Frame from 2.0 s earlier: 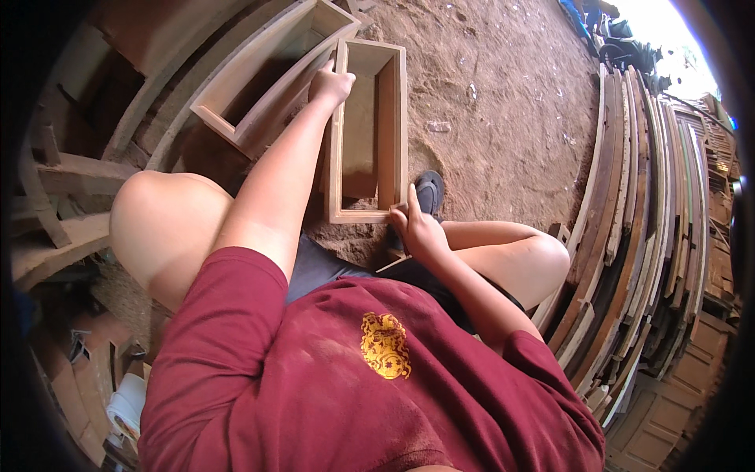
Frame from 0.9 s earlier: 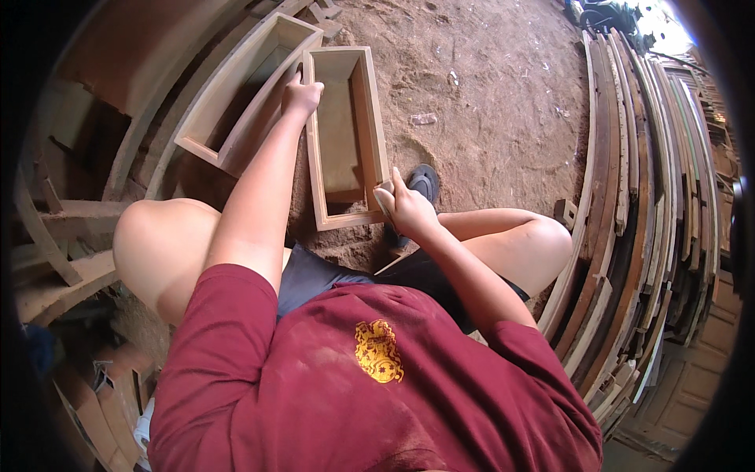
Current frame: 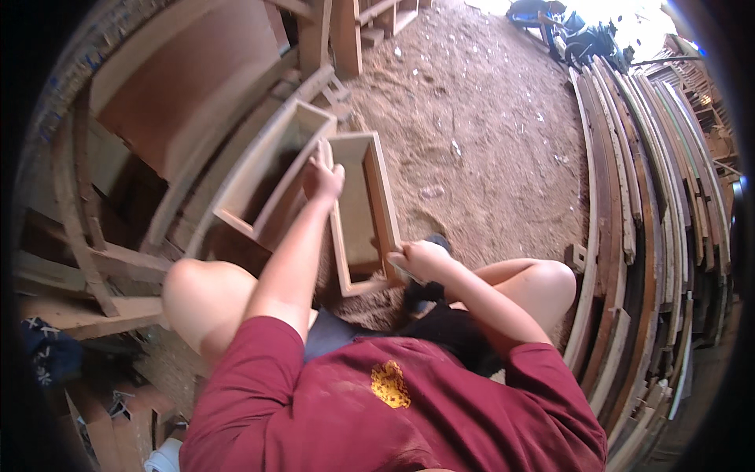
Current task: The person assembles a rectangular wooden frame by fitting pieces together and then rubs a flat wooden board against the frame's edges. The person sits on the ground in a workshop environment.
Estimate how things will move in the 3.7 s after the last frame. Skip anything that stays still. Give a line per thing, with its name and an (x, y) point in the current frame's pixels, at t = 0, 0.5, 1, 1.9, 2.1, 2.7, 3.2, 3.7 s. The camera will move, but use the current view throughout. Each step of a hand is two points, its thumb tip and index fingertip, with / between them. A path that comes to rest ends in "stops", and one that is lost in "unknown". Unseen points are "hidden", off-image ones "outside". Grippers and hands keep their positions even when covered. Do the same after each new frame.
rectangular wooden drawer box: (361, 212) (352, 208) (353, 194) (353, 197) (344, 194) (346, 198) (359, 203) (359, 195)
folded sandpaper piece: (405, 269) (452, 180) (467, 162) (459, 177) (463, 174) (472, 174) stops
left hand: (336, 168)/(316, 145) (388, 209)/(365, 191) (329, 188)/(337, 182) (359, 210)/(330, 166) (342, 203)/(315, 160) (340, 207)/(321, 160) (361, 186)/(348, 171) (372, 219)/(351, 177)
right hand: (390, 254)/(407, 254) (441, 173)/(458, 175) (455, 150)/(473, 161) (442, 167)/(457, 169) (450, 160)/(465, 166) (453, 164)/(470, 166) stops

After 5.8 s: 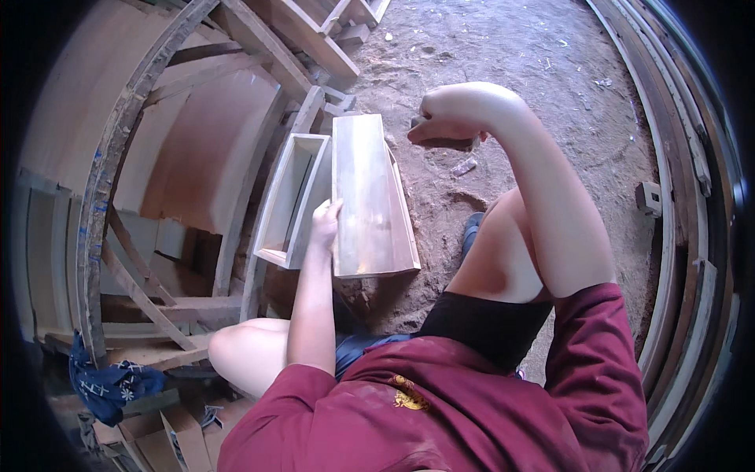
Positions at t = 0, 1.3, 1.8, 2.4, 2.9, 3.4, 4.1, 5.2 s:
folded sandpaper piece: (441, 140) (401, 218) (389, 219) (388, 254) (390, 271) (378, 258) hidden hidden
left hand: (341, 199)/(349, 197) (351, 186)/(348, 193) (352, 186)/(353, 194) (352, 188)/(355, 200) (352, 189)/(355, 202) (343, 186)/(339, 188) (347, 141)/(351, 135) (411, 150)/(409, 144)
right hand: (416, 137)/(450, 132) (405, 228)/(396, 198) (397, 236)/(387, 200) (401, 269)/(377, 242) (399, 270)/(375, 254) (388, 267)/(376, 256) (512, 192)/(516, 162) outside

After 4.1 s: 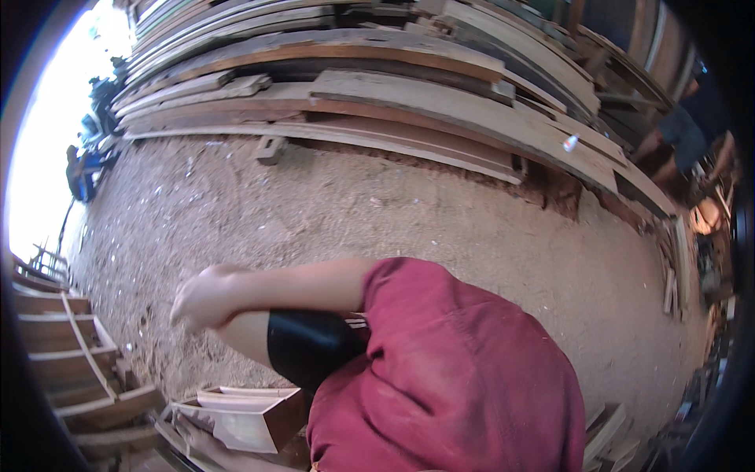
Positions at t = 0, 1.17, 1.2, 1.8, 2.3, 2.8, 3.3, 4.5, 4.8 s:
folded sandpaper piece: hidden hidden hidden (187, 439) (246, 436) (263, 443) stops
small white glue bottle: (570, 144) (570, 145) (567, 144) (171, 219) (168, 429) (195, 429) (195, 430) stops
left hand: (179, 418)/(179, 413) (184, 380)/(183, 379) (182, 395)/(181, 393) (195, 441)/(195, 440) (250, 448)/(239, 433) (263, 452)/(253, 438) (267, 459)/(253, 439) stops
right hand: (195, 329)/(180, 318) (561, 140)/(568, 144) (559, 135)/(564, 138) (225, 153)/(221, 148) (187, 386)/(182, 383) (214, 392)/(216, 385) stops

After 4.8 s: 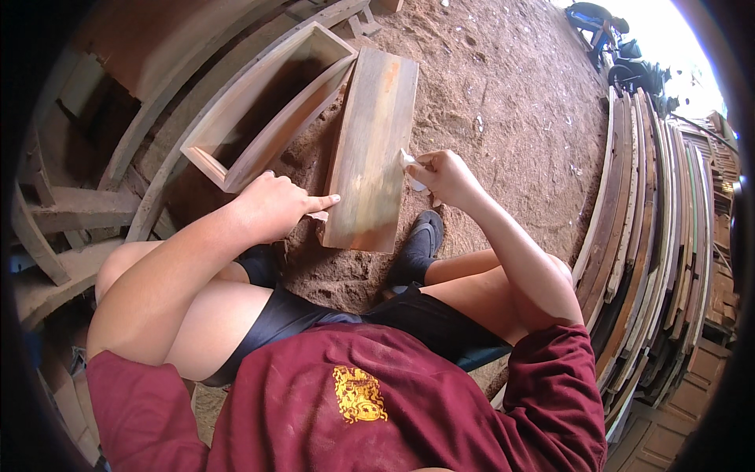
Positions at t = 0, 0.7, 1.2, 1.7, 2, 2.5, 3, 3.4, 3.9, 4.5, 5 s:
small white glue bottle: (412, 170) (412, 179) (412, 187) (411, 195) (410, 199) (411, 213) (413, 182) (414, 162) (414, 158) (414, 196) (615, 350)
left hand: (291, 210)/(333, 199) (288, 211)/(332, 199) (281, 210)/(331, 200) (283, 210)/(330, 200) (285, 210)/(330, 201) (283, 210)/(331, 199) (281, 210)/(333, 199) (280, 212)/(331, 200) (281, 213)/(331, 199) (282, 210)/(330, 196) (336, 174)/(352, 161)
right hand: (411, 167)/(415, 172) (411, 175)/(414, 179) (411, 182)/(414, 185) (409, 189)/(412, 192) (408, 194)/(412, 199) (405, 205)/(407, 207) (409, 176)/(412, 180) (412, 159)/(413, 163) (411, 153)/(412, 156) (407, 187)/(410, 182) (585, 296)/(590, 282)

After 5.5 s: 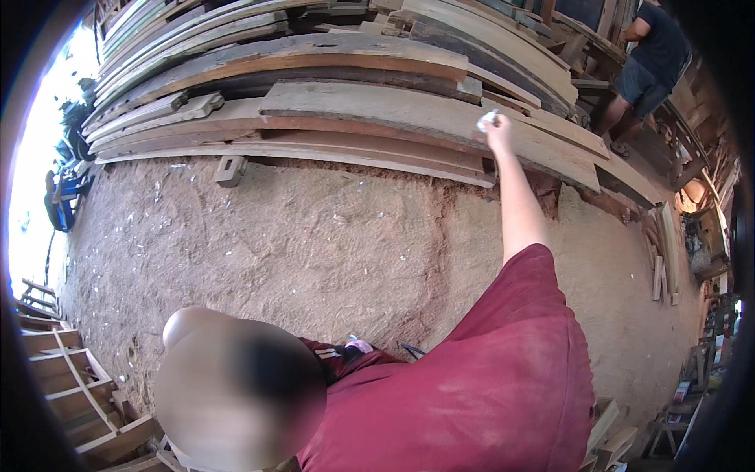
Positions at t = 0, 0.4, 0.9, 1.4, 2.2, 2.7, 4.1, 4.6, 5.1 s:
rectangular wooden drawer box: (215, 445) (215, 445) (215, 445) (215, 445) (217, 436) stops
folded sandpaper piece: hidden hidden hidden (201, 459) (214, 413) (205, 418) (212, 423) (224, 419) (226, 421)
small white glue bottle: (487, 120) (528, 130) (509, 164) hidden hidden hidden hidden hidden hidden
left hand: (186, 454)/(179, 446) (177, 439)/(174, 432) outside (208, 466)/(205, 464) (213, 449)/(216, 466) (205, 441)/(217, 450) stops
right hand: (483, 120)/(487, 117) (521, 134)/(530, 136) (322, 189)/(326, 172) (196, 457)/(198, 458) (202, 416)/(208, 414) (197, 425)/(197, 410) (200, 427)/(187, 408) (204, 424)/(191, 405) (210, 424)/(195, 405)

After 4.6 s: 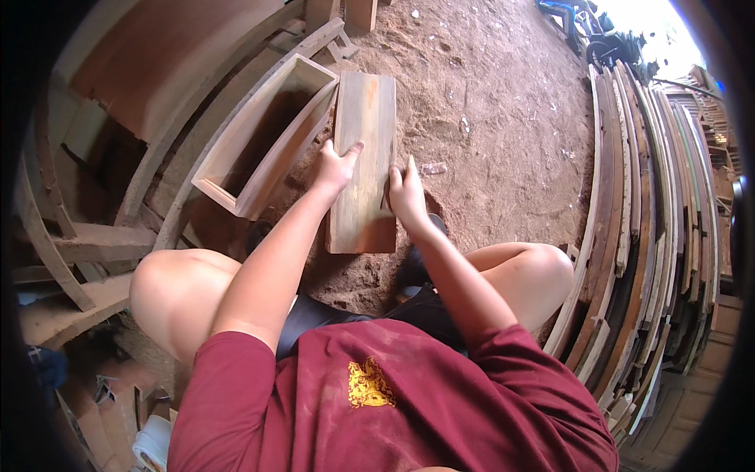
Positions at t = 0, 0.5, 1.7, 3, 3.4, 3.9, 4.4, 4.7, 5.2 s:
folded sandpaper piece: (389, 192) (392, 202) (390, 163) (387, 202) (384, 175) (384, 172) (384, 168) (386, 218) (382, 215)
right hand: (393, 162)/(414, 149) (396, 177)/(419, 162) (392, 140)/(412, 132) (389, 178)/(416, 162) (387, 160)/(417, 148) (391, 158)/(415, 143) (392, 151)/(416, 139) (393, 190)/(417, 172) (389, 189)/(413, 170)

